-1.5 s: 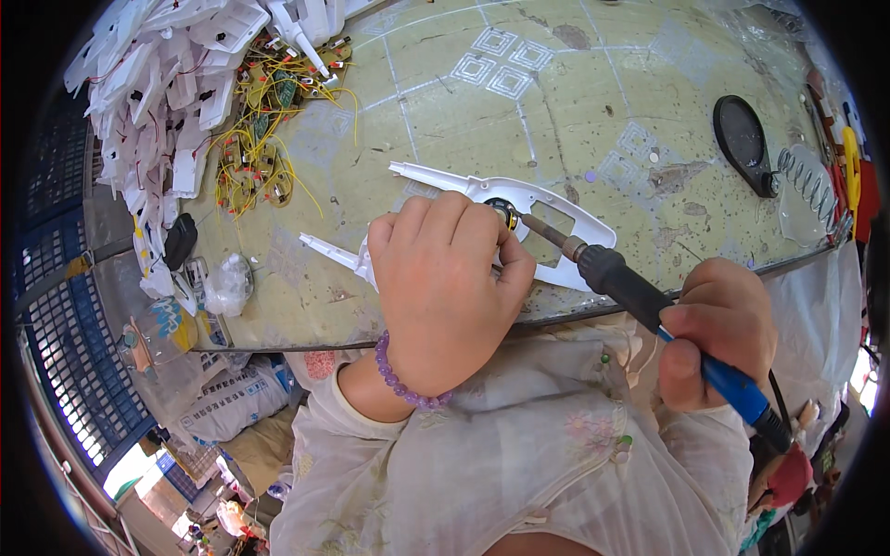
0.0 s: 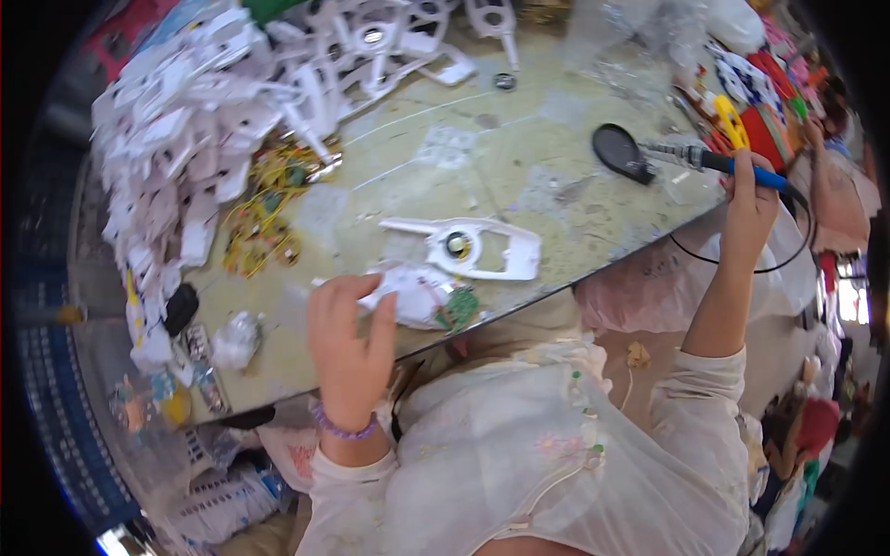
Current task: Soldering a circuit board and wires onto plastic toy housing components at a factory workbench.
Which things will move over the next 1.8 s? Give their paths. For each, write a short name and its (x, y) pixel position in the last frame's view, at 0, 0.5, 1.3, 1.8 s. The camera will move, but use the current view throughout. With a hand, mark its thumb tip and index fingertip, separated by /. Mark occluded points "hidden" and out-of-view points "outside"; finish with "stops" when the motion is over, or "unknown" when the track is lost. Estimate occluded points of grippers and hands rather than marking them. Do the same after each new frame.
blue and black soldering iron: (715, 161) (696, 163) stops
white plastic toy housing with round speaker: (470, 246) (464, 245) (450, 251) (451, 254)
white plastic toy housing with wired green circuit board: (414, 295) (402, 286) (400, 286) (388, 288)
left hand: (388, 300)/(375, 284) (457, 331)/(427, 310) (408, 304)/(391, 294) (430, 318)/(394, 285)
right hand: (742, 156)/(735, 156) (506, 232)/(505, 213) (495, 253)/(481, 217) (490, 268)/(486, 222)

